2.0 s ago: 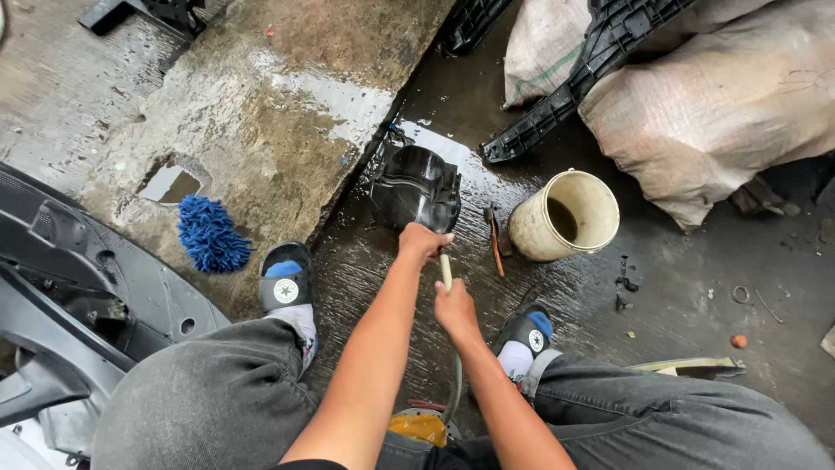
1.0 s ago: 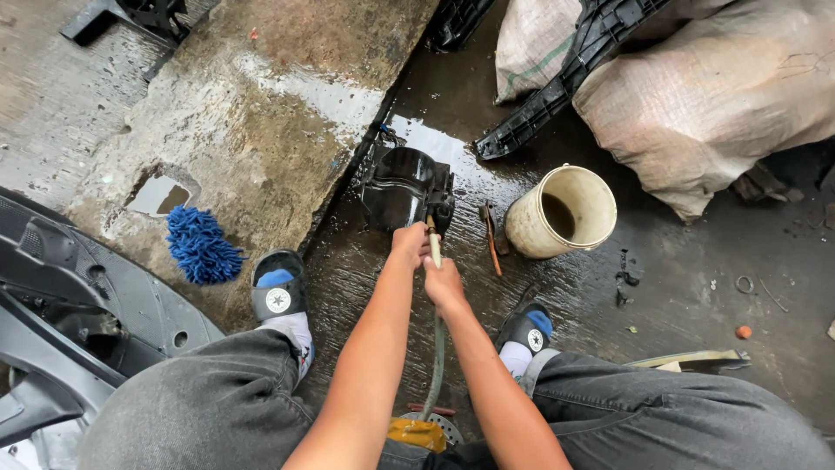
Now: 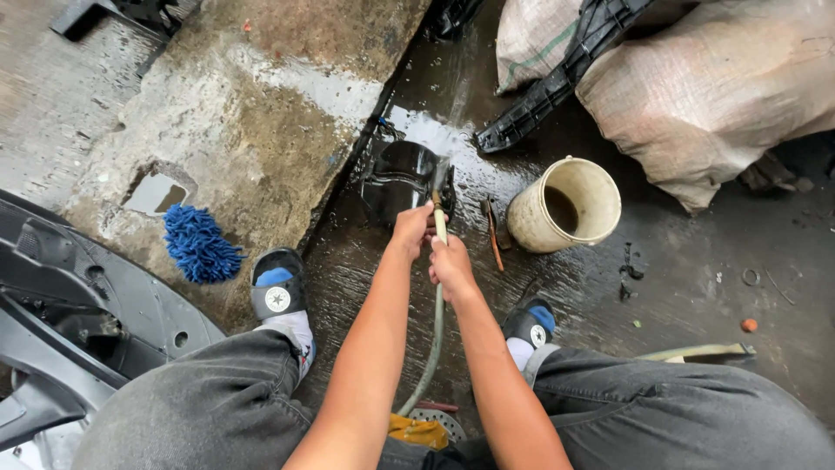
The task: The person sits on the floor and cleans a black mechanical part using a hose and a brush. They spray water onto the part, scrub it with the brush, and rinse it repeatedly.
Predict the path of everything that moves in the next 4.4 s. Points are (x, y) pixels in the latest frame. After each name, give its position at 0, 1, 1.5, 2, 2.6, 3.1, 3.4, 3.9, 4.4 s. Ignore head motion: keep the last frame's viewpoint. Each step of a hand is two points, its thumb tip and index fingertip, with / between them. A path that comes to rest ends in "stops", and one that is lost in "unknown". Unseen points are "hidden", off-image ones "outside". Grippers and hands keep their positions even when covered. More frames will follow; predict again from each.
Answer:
pale green hose with brass nozzle: (438, 313) (464, 313) (476, 330) (476, 336) (450, 323) (442, 322) (429, 313) (449, 316) (442, 304)
left hand: (433, 202)/(434, 208) (437, 217)/(436, 212) (438, 225)/(440, 222) (433, 243)/(438, 242) (439, 244)/(429, 224) (412, 233)/(411, 214) (414, 224)/(409, 208) (424, 218)/(418, 207) (427, 212)/(425, 199)
right hand: (438, 237)/(432, 243) (459, 238)/(451, 239) (466, 259)/(457, 261) (460, 270)/(455, 278) (438, 249)/(434, 255) (428, 253)/(424, 260) (413, 244)/(409, 249) (441, 255)/(436, 261) (437, 230)/(431, 237)

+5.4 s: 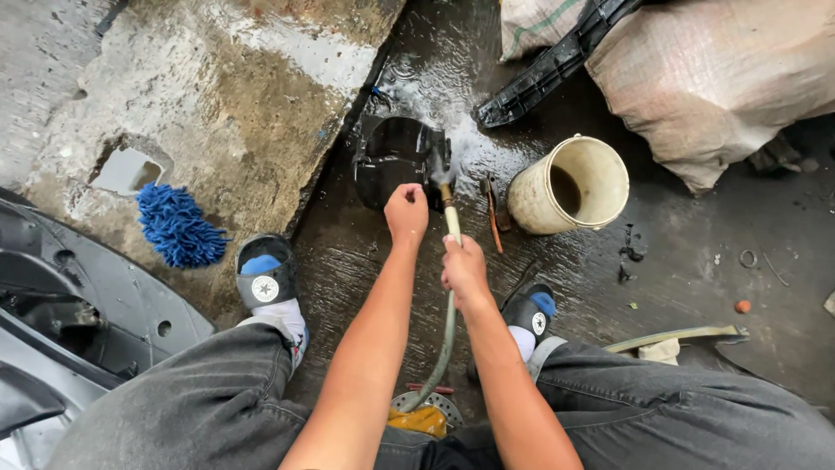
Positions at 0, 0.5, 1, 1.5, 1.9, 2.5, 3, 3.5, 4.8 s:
pale green hose with brass nozzle: (451, 308) (464, 335) (433, 296) (463, 330) (470, 333) (468, 332) (473, 334) (454, 319) (454, 319)
orange toothbrush: (493, 219) (493, 219) (493, 219) (493, 219) (493, 219) (493, 219) (493, 219) (493, 219) (488, 172)
left hand: (417, 193)/(419, 188) (419, 213)/(431, 215) (384, 195)/(395, 199) (455, 212)/(452, 228) (444, 213)/(454, 218) (422, 220)/(440, 222) (417, 231)/(430, 233) (397, 226)/(376, 192) (369, 177)/(359, 170)
right hand: (452, 239)/(445, 244) (448, 264)/(443, 271) (428, 233)/(422, 236) (460, 260)/(453, 267) (463, 264)/(453, 270) (457, 267)/(448, 272) (455, 273)/(446, 280) (461, 269)/(461, 266) (491, 201)/(487, 206)

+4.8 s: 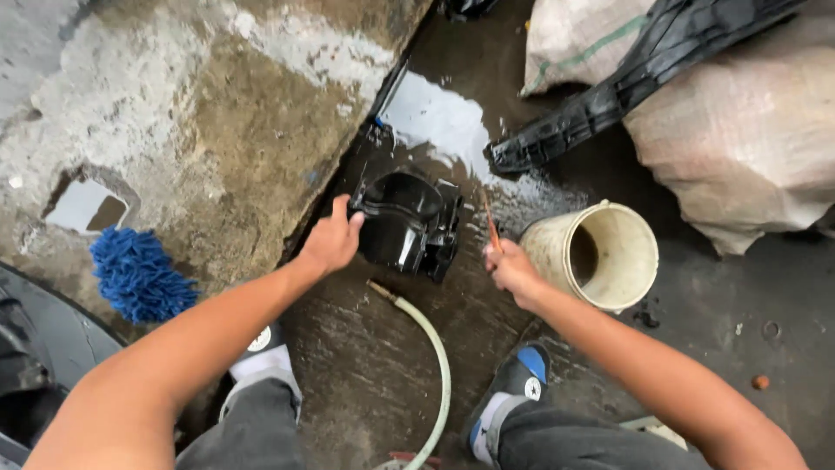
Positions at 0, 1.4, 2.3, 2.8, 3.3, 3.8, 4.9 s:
orange toothbrush: (492, 227) (476, 268) (473, 260) (477, 263) (461, 274) (470, 242) (445, 257)
left hand: (356, 219)/(344, 205) (388, 195)/(358, 183) (388, 193)/(360, 183) (388, 193)/(360, 184) (387, 192)/(358, 183) (389, 198)/(361, 189) (382, 218)/(341, 212)
right hand: (492, 248)/(487, 253) (498, 285)/(486, 266) (491, 280)/(483, 270) (497, 281)/(486, 270) (487, 285)/(477, 271) (500, 237)/(495, 234) (463, 294)/(453, 273)

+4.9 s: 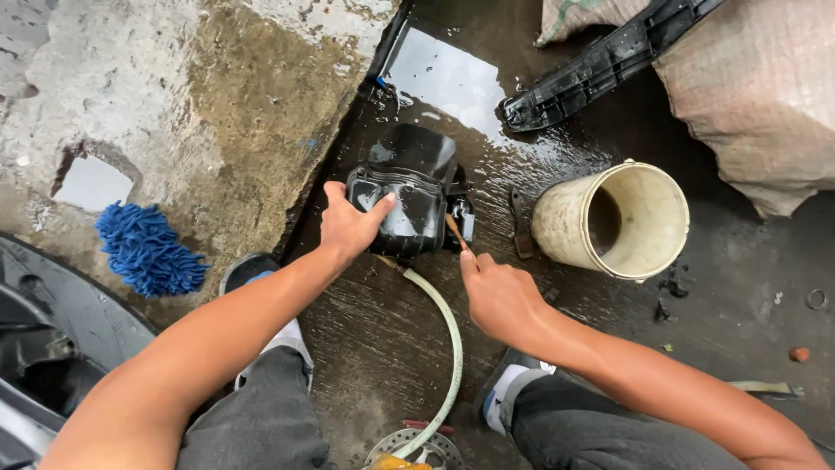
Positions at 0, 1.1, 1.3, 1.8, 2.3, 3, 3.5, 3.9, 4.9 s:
black plastic mechanical part: (410, 191) (419, 190) (419, 190) (419, 191) (420, 192) (423, 189) (423, 191) (427, 189) (432, 192)
orange toothbrush: (461, 240) (469, 204) (473, 213) (474, 218) (479, 217) (472, 214) (475, 207) (486, 209) (494, 200)
left hand: (391, 198)/(348, 190) (422, 259)/(432, 197) (422, 259)/(432, 199) (421, 259)/(435, 199) (422, 260)/(435, 200) (424, 260)/(437, 202) (426, 258)/(436, 202) (428, 258)/(439, 203) (421, 262)/(444, 206)
right hand: (481, 281)/(470, 257) (480, 252)/(477, 217) (489, 262)/(483, 232) (497, 264)/(484, 239) (503, 256)/(490, 238) (488, 243)/(478, 231) (500, 239)/(486, 230) (514, 248)/(496, 230) (518, 234)/(506, 222)

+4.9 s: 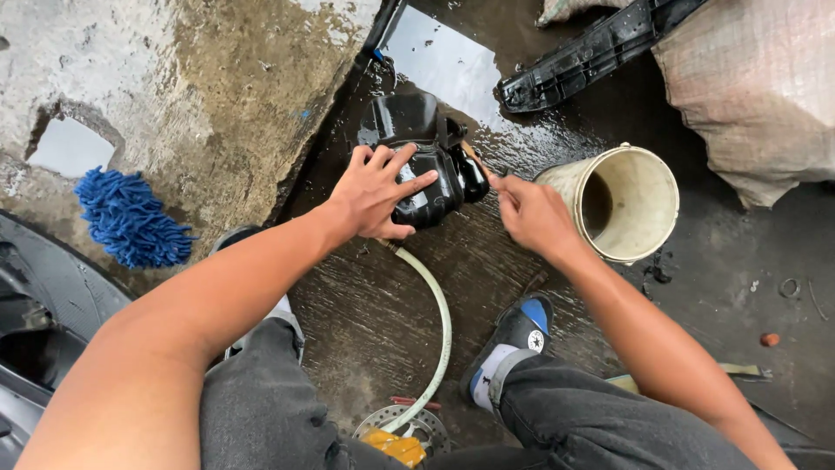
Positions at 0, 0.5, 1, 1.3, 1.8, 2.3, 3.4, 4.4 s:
black plastic mechanical part: (421, 158) (418, 159) (420, 160) (421, 163) (399, 173) (399, 171) (410, 169) (408, 168)
orange toothbrush: (484, 167) (492, 175) (484, 179) (491, 181) (498, 211) (474, 194) (465, 191) (486, 171)
left hand: (408, 229)/(433, 173) (405, 230)/(431, 176) (407, 229)/(433, 177) (402, 232)/(434, 178) (336, 214)/(408, 189) (345, 215)/(410, 173) (354, 214)/(419, 168) (353, 214)/(417, 171)
right hand: (506, 202)/(495, 190) (520, 203)/(503, 194) (520, 204)/(506, 197) (524, 198)/(515, 201) (535, 206)/(528, 208) (495, 189)/(498, 190) (481, 179)/(486, 179) (502, 165)/(507, 161)

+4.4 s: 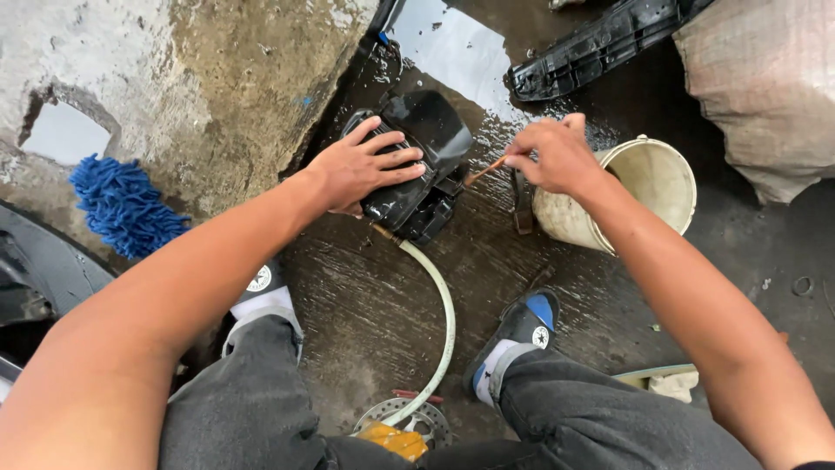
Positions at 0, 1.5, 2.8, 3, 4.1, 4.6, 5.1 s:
black plastic mechanical part: (410, 164) (412, 156) (413, 152) (411, 156) (408, 154) (427, 197) (425, 200)
orange toothbrush: (491, 168) (488, 174) (463, 159) (462, 166) (473, 187) (497, 234) (489, 210)
left hand: (354, 212)/(419, 169) (400, 184)/(444, 106) (411, 182)/(433, 93) (411, 182)/(436, 94) (402, 181)/(426, 95) (433, 199)/(450, 189) (430, 199)/(447, 193)
right hand: (507, 162)/(513, 158) (502, 217)/(499, 200) (485, 198)/(475, 170) (482, 204)/(473, 182) (493, 218)/(485, 205) (520, 230)/(528, 223) (508, 207)/(516, 202)

